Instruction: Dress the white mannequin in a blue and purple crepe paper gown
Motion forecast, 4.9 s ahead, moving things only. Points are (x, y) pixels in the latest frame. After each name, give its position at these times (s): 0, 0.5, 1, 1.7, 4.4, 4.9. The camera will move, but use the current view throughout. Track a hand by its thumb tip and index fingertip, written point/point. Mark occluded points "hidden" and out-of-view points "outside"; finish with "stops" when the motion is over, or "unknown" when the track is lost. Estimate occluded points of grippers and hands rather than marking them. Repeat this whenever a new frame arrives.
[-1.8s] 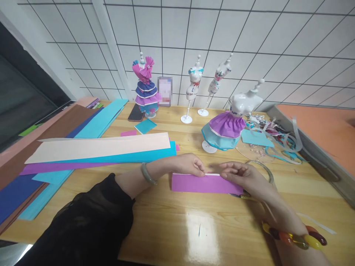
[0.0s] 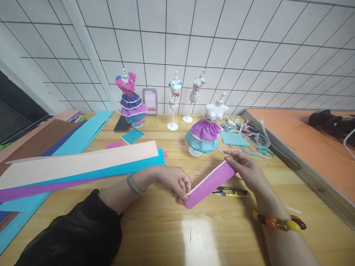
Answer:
purple crepe paper strip with white tape: (211, 184) (194, 215) (204, 183) (198, 180) (198, 172) (200, 172)
left hand: (188, 204)/(187, 199) (213, 197)/(206, 199) (200, 167)/(201, 165) (187, 155)/(183, 159) (180, 164)/(179, 166) (180, 164)/(179, 167)
right hand: (226, 157)/(223, 153) (202, 173)/(199, 170) (204, 174)/(199, 168) (203, 181)/(204, 181) unknown

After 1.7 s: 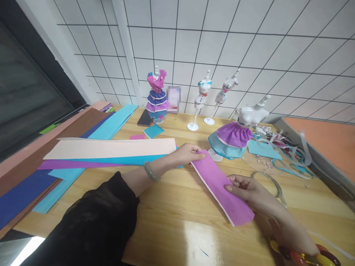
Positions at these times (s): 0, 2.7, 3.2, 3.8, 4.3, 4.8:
purple crepe paper strip with white tape: (219, 185) (218, 176) (220, 177) (217, 176) (215, 171) (215, 177)
left hand: (210, 157)/(204, 161) (199, 165)/(197, 167) (199, 165)/(197, 168) (200, 166)/(198, 167) (200, 167)/(196, 161) (200, 166)/(200, 159)

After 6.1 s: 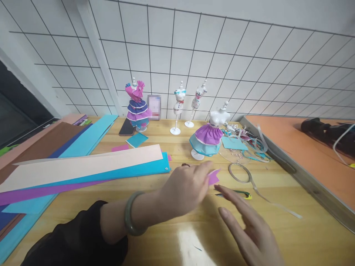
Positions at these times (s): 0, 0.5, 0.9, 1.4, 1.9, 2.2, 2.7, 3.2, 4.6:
purple crepe paper strip with white tape: (212, 178) (204, 182) (227, 207) (214, 195) (211, 195) (212, 196) (213, 194) (215, 194) (213, 188)
left hand: (206, 180)/(213, 169) (227, 216)/(236, 180) (211, 201)/(217, 181) (205, 190)/(210, 175) (208, 186)/(209, 171) (209, 196)/(208, 171) (204, 206)/(196, 184) (202, 196)/(195, 185) (197, 179)/(191, 178)
right hand: (221, 208)/(218, 190) (227, 197)/(219, 189) (242, 204)/(232, 199) (241, 198)/(240, 185) (237, 200)/(235, 192) (239, 201)/(235, 193) (244, 199)/(239, 196) (244, 199)/(237, 193) (241, 196)/(243, 201)

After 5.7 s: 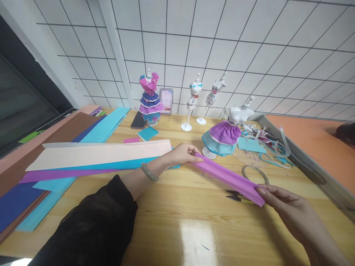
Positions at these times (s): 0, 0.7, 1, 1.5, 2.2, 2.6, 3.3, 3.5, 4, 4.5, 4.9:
purple crepe paper strip with white tape: (226, 177) (224, 178) (223, 176) (218, 175) (214, 180) (220, 182) (228, 174) (230, 176) (209, 197) (205, 166) (205, 167)
left hand: (206, 162)/(201, 159) (204, 162)/(201, 161) (206, 161)/(201, 159) (208, 159)/(205, 155) (213, 164)/(210, 160) (221, 168)/(220, 169) (227, 194)/(226, 199) (230, 202)/(222, 204) (229, 191)/(228, 183) (219, 158)/(214, 153) (208, 143)/(204, 145)
right hand: (257, 192)/(254, 189) (253, 189)/(251, 189) (246, 187)/(243, 187) (227, 186)/(221, 181) (208, 168)/(205, 171) (217, 174)/(212, 172) (235, 166)/(230, 159) (238, 164)/(233, 158) (224, 175)/(215, 171) (214, 173)/(214, 161) (210, 172)/(209, 167)

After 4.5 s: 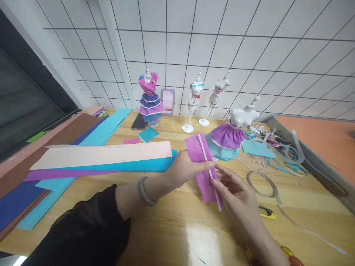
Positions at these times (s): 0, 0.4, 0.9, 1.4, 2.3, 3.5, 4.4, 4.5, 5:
purple crepe paper strip with white tape: (204, 171) (203, 173) (208, 171) (206, 173) (204, 166) (209, 167) (207, 183) (203, 182) (201, 193)
left hand: (219, 164)/(214, 158) (208, 147)/(203, 149) (196, 138)/(190, 135) (196, 137)/(194, 143) (192, 137)/(184, 132) (188, 147)/(186, 142) (202, 174)/(196, 175) (203, 176)/(194, 177) (206, 186)/(204, 188)
right hand: (214, 180)/(214, 167) (210, 179)/(209, 173) (214, 176)/(213, 171) (213, 177)/(212, 173) (217, 173)/(217, 176) (226, 172)/(225, 172) (217, 177)/(215, 178) (216, 178)/(214, 179) (209, 187)/(205, 184)

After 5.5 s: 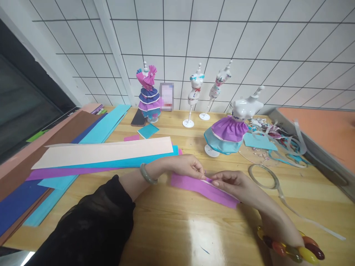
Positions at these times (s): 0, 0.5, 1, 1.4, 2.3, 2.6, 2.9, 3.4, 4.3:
purple crepe paper strip with white tape: (204, 189) (206, 186) (208, 182) (208, 171) (208, 155) (205, 152) (204, 153) (199, 155) (202, 163)
left hand: (205, 180)/(200, 183) (201, 176)/(193, 176) (198, 174)/(192, 171) (193, 159)/(188, 160) (190, 133)/(189, 137) (187, 130)/(183, 134) (185, 129)/(182, 134) (182, 128)/(180, 132) (185, 135)/(184, 139)
right hand: (212, 183)/(210, 188) (213, 184)/(218, 195) (216, 180)/(219, 190) (222, 174)/(218, 181) (229, 165)/(236, 179) (228, 166)/(232, 179) (226, 167)/(231, 181) (222, 168)/(225, 184) (224, 179)/(222, 190)

